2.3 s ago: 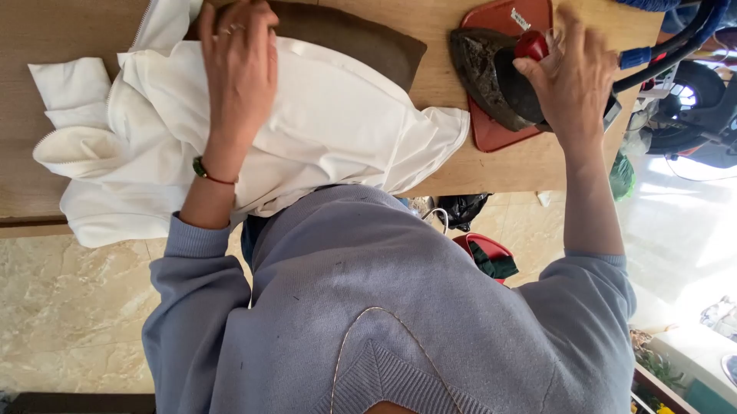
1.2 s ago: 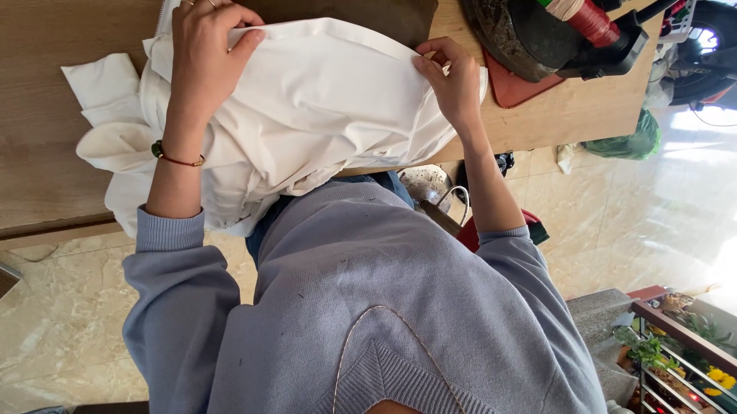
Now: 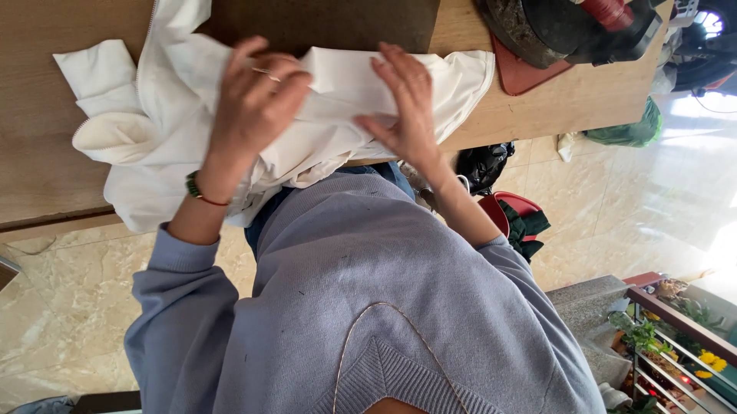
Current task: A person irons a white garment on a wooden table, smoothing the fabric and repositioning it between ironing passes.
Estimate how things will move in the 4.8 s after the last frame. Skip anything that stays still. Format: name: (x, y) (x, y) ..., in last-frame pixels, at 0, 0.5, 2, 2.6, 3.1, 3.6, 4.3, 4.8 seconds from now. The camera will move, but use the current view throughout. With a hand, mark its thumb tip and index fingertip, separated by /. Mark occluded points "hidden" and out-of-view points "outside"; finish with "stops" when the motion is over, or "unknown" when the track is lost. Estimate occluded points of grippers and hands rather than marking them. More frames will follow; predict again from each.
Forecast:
white zip-up garment: (294, 132) (305, 119) (302, 109) (311, 75) (299, 121) (305, 124) (279, 109) (322, 129)
left hand: (303, 72)/(306, 83) (295, 40)/(284, 5) unknown
right hand: (351, 117)/(375, 61) (481, 131)/(486, 135) (398, 52)/(401, 44) (405, 51)/(405, 47) (349, 56)/(348, 41) (405, 47)/(411, 27) (394, 47)/(399, 42) (382, 40)/(386, 43)

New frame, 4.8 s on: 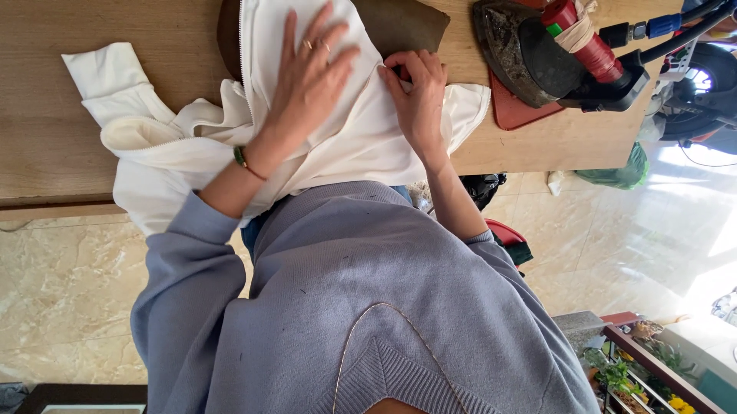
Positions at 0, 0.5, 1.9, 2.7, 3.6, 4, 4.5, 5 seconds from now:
white zip-up garment: (317, 144) (298, 117) (310, 127) (298, 141) (308, 134) (307, 135) (310, 138) (312, 142)
left hand: (348, 59)/(354, 49) outside/(305, 7) (316, 72)/(282, 26) (346, 95)/(366, 53) (340, 88)/(362, 52) (340, 86)/(363, 52) (351, 95)/(364, 57) (351, 95)/(355, 61)
right hand: (384, 65)/(388, 70) (385, 77)/(380, 71) (393, 84)/(386, 79) (354, 172)/(337, 159) (401, 87)/(416, 90) (399, 86)/(394, 69) (398, 85)/(395, 71) (395, 74)/(382, 61)

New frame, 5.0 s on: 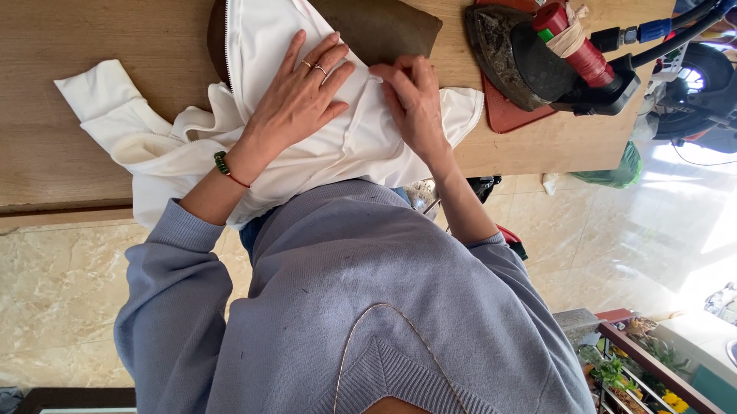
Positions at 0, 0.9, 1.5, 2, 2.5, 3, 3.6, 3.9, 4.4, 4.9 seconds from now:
white zip-up garment: (305, 149) (304, 157) (309, 157) (257, 118) (274, 118) (284, 118) (299, 115) (291, 123) (291, 127) (269, 121)
left hand: (344, 102)/(347, 68) (358, 110)/(375, 81) (354, 114)/(365, 68) (360, 125)/(368, 79) (365, 144)/(356, 115) (369, 159)/(371, 128) (296, 123)/(248, 106) (244, 118)/(227, 114) (260, 98)/(238, 65) (363, 127)/(372, 84)
right hand: (388, 81)/(375, 68) (398, 72)/(388, 66) (383, 82)/(381, 80) (391, 98)/(389, 87) (376, 89)/(377, 78) (378, 85)/(375, 78) (356, 97)/(375, 88) (359, 105)/(376, 86) (365, 111)/(377, 92) (366, 113)/(386, 83)

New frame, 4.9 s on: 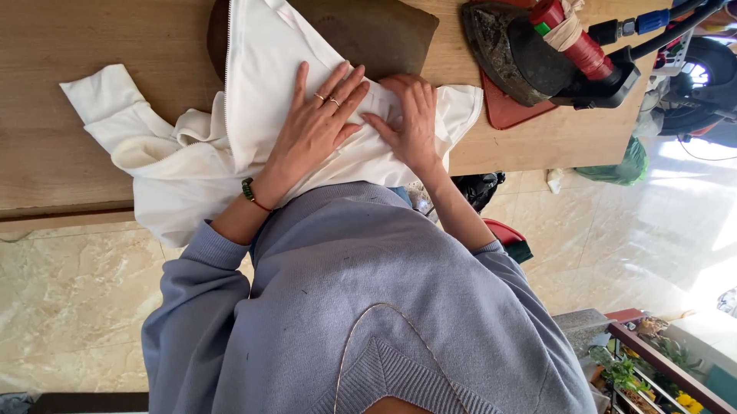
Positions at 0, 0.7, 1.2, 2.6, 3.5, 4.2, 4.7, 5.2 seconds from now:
white zip-up garment: (267, 121) (321, 138) (318, 135) (322, 141) (263, 136) (261, 135) (270, 125) (269, 126)
left hand: (360, 125)/(369, 82) (343, 102)/(323, 39) (336, 85)/(314, 29) (335, 105)/(311, 49) (368, 117)/(328, 68) (367, 120)/(328, 70) (361, 120)/(367, 95) (360, 121)/(369, 97)
right hand: (364, 111)/(382, 82) (374, 115)/(377, 89) (373, 114)/(377, 88) (371, 116)/(373, 90) (376, 98)/(376, 89) (373, 103)/(371, 98) (390, 102)/(388, 94) (415, 107)/(414, 101)

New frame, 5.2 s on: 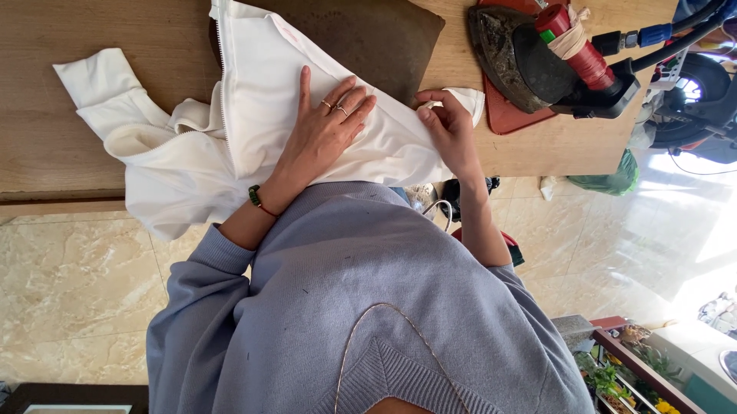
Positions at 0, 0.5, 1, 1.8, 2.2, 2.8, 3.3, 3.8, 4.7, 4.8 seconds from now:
white zip-up garment: (271, 121) (271, 120) (269, 121) (270, 124) (268, 128) (268, 124) (267, 123) (268, 124) (304, 139) (304, 139)
steam iron with red handle: (548, 63) (548, 63) (548, 63) (548, 63) (548, 63) (548, 63) (532, 65) (463, 73) (427, 63) (422, 60)
left hand: (362, 120)/(373, 97) (364, 119)/(374, 98) (363, 123)/(373, 94) (365, 122)/(369, 104) (361, 127)/(366, 91) (363, 124)/(370, 97) (363, 122)/(367, 101) (362, 123)/(357, 100) (320, 89)/(318, 46) (319, 87)/(316, 43)
right hand: (419, 109)/(417, 103) (412, 108)/(417, 108) (421, 96)/(429, 111) (380, 139)/(373, 100) (386, 140)/(372, 108) (488, 51)/(496, 33) (528, 48)/(546, 17) (441, 106)/(452, 60) (402, 88)/(417, 38) (398, 84)/(414, 33)

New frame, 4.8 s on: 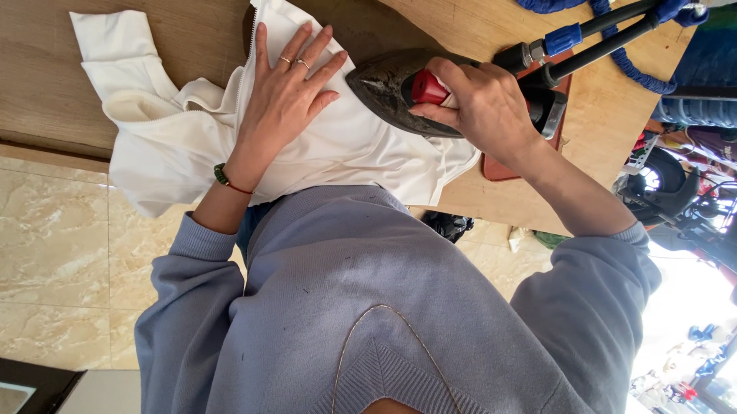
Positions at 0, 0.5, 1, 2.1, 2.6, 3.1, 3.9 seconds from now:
white zip-up garment: (309, 140) (298, 134) (293, 135) (284, 130) (282, 130) (276, 124) (277, 122)
steam iron with red handle: (440, 94) (436, 92) (432, 90) (418, 69) (407, 59) (402, 52) (392, 44)
left hand: (335, 95)/(343, 54) (324, 80)/(320, 41) (319, 65)/(310, 36) (308, 56)/(303, 29) (306, 55)/(297, 29) (268, 14)/(251, 14) (281, 11)/(267, 3)
right hand: (413, 110)/(437, 68) (408, 105)/(434, 62) (406, 105)/(430, 60) (393, 86)/(421, 37) (382, 72)/(412, 20) (376, 63)/(408, 15) (367, 46)/outside

